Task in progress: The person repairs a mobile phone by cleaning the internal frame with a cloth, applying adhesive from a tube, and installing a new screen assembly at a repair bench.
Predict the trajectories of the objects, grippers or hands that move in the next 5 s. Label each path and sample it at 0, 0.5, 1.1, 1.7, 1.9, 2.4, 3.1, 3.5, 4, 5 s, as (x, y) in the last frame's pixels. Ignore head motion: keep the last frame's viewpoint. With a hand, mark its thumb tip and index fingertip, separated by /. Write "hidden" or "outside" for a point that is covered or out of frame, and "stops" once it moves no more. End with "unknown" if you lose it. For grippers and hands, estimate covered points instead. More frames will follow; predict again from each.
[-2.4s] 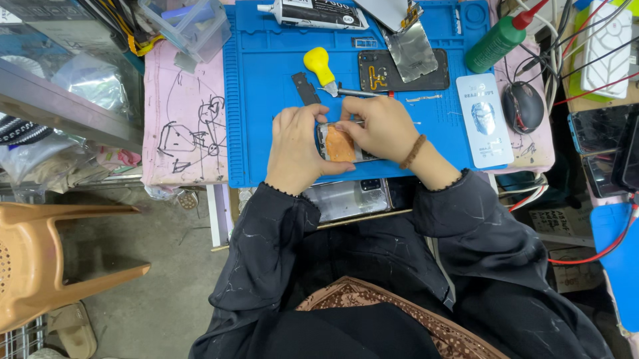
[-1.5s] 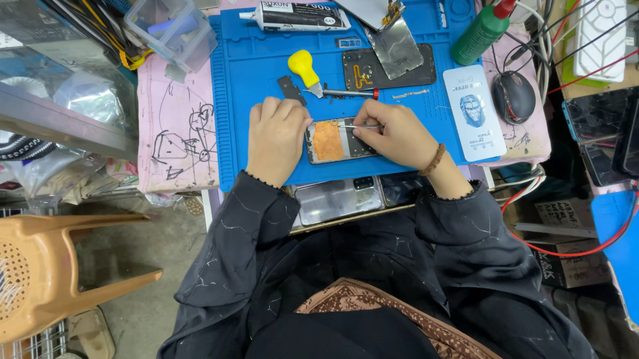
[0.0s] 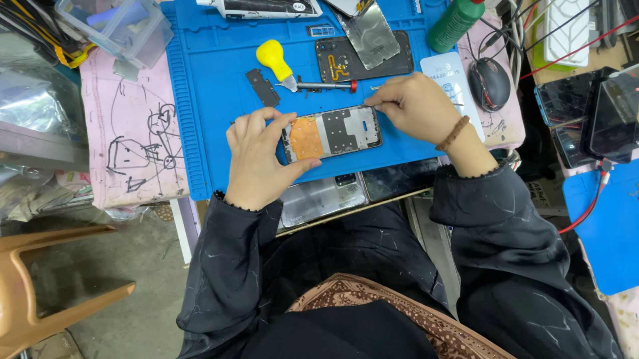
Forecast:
right hand: (377, 107)/(368, 104) (384, 104)/(381, 94) (369, 86)/(376, 81) (366, 109)/(366, 103) (370, 111)/(369, 102) (363, 110)/(361, 101) (369, 86)/(376, 72) (389, 109)/(380, 104) (393, 109)/(374, 101) (383, 101)/(371, 99)

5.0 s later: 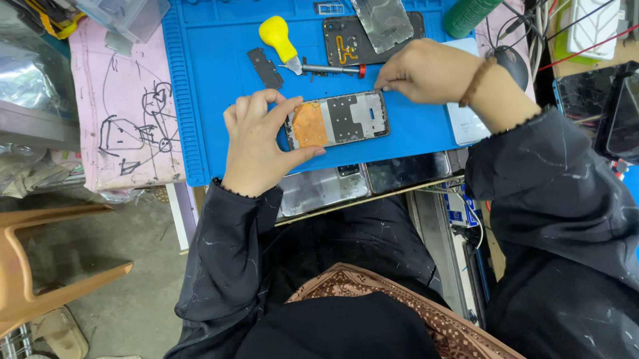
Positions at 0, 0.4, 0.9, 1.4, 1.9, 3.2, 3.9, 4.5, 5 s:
right hand: (392, 87)/(380, 85) (382, 84)/(371, 79) (391, 94)/(379, 89) (382, 94)/(372, 91) (372, 94)/(360, 90) (368, 89)/(361, 89) (359, 99)/(364, 92) (356, 104)/(363, 100) (392, 85)/(388, 86)

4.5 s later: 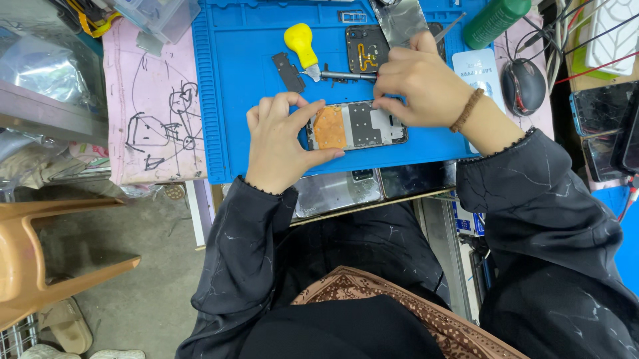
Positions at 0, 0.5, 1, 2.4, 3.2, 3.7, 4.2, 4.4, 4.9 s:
right hand: (378, 108)/(385, 103) (414, 90)/(410, 91) (403, 102)/(394, 98) (396, 98)/(393, 96) (428, 105)/(400, 98) (402, 104)/(382, 96) (408, 104)/(389, 96) (404, 104)/(386, 97) (403, 103)/(384, 97)

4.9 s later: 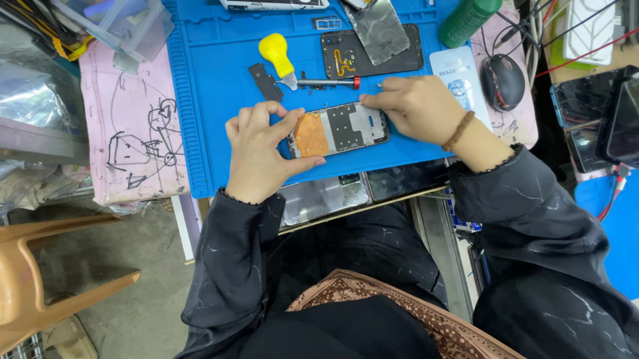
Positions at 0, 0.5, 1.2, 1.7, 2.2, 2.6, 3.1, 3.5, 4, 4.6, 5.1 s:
right hand: (384, 106)/(364, 101) (383, 107)/(365, 101) (384, 107)/(362, 102) (380, 103)/(364, 100) (379, 103)/(366, 100) (380, 105)/(367, 101) (382, 104)/(369, 99) (379, 102)/(384, 93) (368, 104)/(368, 102) (367, 104)/(356, 98) (383, 95)/(375, 83)

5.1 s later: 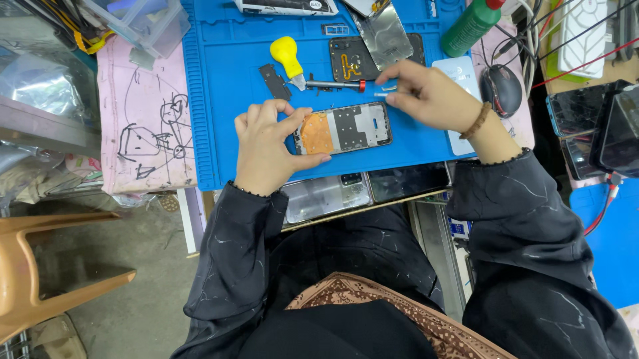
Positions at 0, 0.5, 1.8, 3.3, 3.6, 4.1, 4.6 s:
right hand: (389, 99)/(381, 88) (382, 108)/(374, 103) (362, 108)/(361, 106) (369, 109)/(361, 103) (359, 110)/(353, 106) stops

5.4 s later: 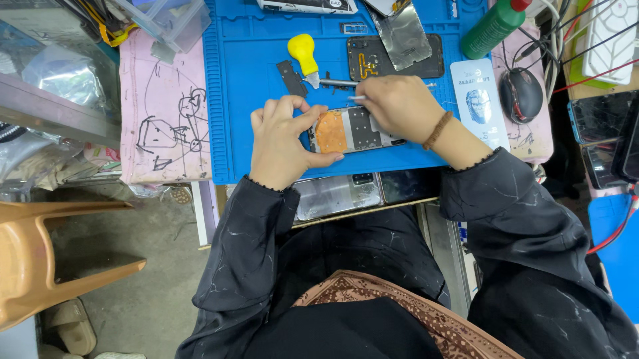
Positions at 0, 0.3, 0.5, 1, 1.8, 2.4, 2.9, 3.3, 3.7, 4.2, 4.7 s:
thin metal scraper tool: (369, 98) (397, 87) (398, 88) (403, 91) (410, 94) hidden hidden hidden hidden (370, 119) hidden
left hand: (340, 162)/(326, 112) (339, 161)/(326, 112) (339, 161)/(325, 112) (338, 168)/(322, 107) (337, 166)/(324, 114) (337, 166)/(325, 114) (337, 166)/(325, 115) (337, 166)/(324, 115) (336, 165)/(324, 115) (338, 136)/(331, 96) (331, 114)/(320, 109)
right hand: (360, 102)/(366, 96) (384, 99)/(396, 79) (383, 114)/(380, 108) (393, 114)/(373, 109) (388, 114)/(370, 106) (379, 119)/(354, 106) (382, 120)/(354, 104) (376, 110)/(347, 97) (389, 86)/(363, 70) (375, 127)/(376, 112) (387, 110)/(381, 103)

